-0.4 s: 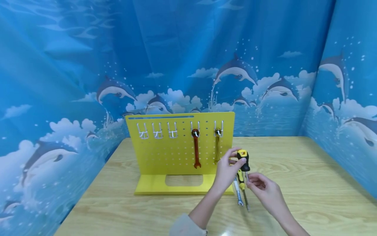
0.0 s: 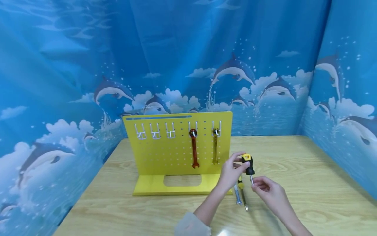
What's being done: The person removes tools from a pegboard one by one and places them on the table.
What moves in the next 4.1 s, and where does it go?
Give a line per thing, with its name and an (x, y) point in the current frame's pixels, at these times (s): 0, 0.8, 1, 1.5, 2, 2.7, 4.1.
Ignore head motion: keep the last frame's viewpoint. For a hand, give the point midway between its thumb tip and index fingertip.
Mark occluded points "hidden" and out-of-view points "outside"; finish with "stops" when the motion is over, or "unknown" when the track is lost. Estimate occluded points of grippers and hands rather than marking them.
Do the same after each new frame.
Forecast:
stubby black and yellow screwdriver: (249, 168) (250, 177) (250, 178) (250, 181) (250, 182) (250, 182) (246, 181)
left hand: (248, 158) (249, 169) (248, 171) (248, 174) (247, 175) (246, 175) (243, 166)
right hand: (251, 183) (252, 193) (252, 194) (252, 197) (252, 197) (252, 196) (252, 182)

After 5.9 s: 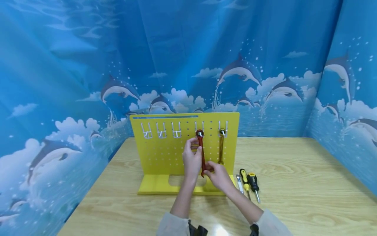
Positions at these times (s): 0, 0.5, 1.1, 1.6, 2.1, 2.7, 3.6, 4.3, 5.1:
red combination wrench: (202, 153) (205, 157) (211, 159) (227, 165) (246, 171) (259, 171) (268, 179) (268, 183) (268, 185)
left hand: (200, 143) (201, 145) (207, 147) (224, 145) (243, 151) (254, 149) (257, 155) (256, 161) (254, 165)
right hand: (202, 170) (205, 173) (212, 177) (227, 184) (244, 191) (259, 190) (269, 195) (269, 198) (268, 200)

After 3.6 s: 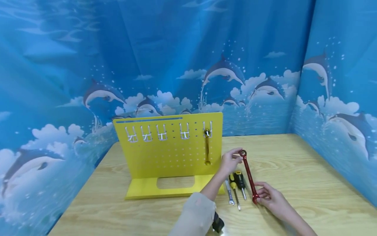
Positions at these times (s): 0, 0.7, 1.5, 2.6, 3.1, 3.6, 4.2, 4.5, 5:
red combination wrench: (249, 176) (250, 179) (248, 182) (248, 182) (242, 182) stops
left hand: (242, 153) (242, 159) (240, 163) (239, 161) (241, 155) (215, 145) (206, 143) stops
right hand: (254, 192) (254, 195) (253, 196) (254, 195) (251, 180) (223, 164) (210, 164) (209, 168) (213, 170)

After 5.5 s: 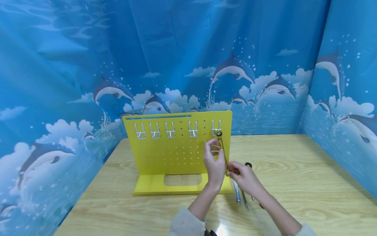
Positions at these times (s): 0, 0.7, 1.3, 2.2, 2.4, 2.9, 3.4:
gold combination wrench: (224, 154) (240, 159) (259, 165) (266, 173) (264, 175) (263, 180) (263, 181)
left hand: (220, 145) (236, 141) (257, 141) (261, 151) (259, 155) (255, 160) (253, 163)
right hand: (225, 171) (242, 177) (260, 184) (270, 188) (270, 189) (269, 192) (270, 193)

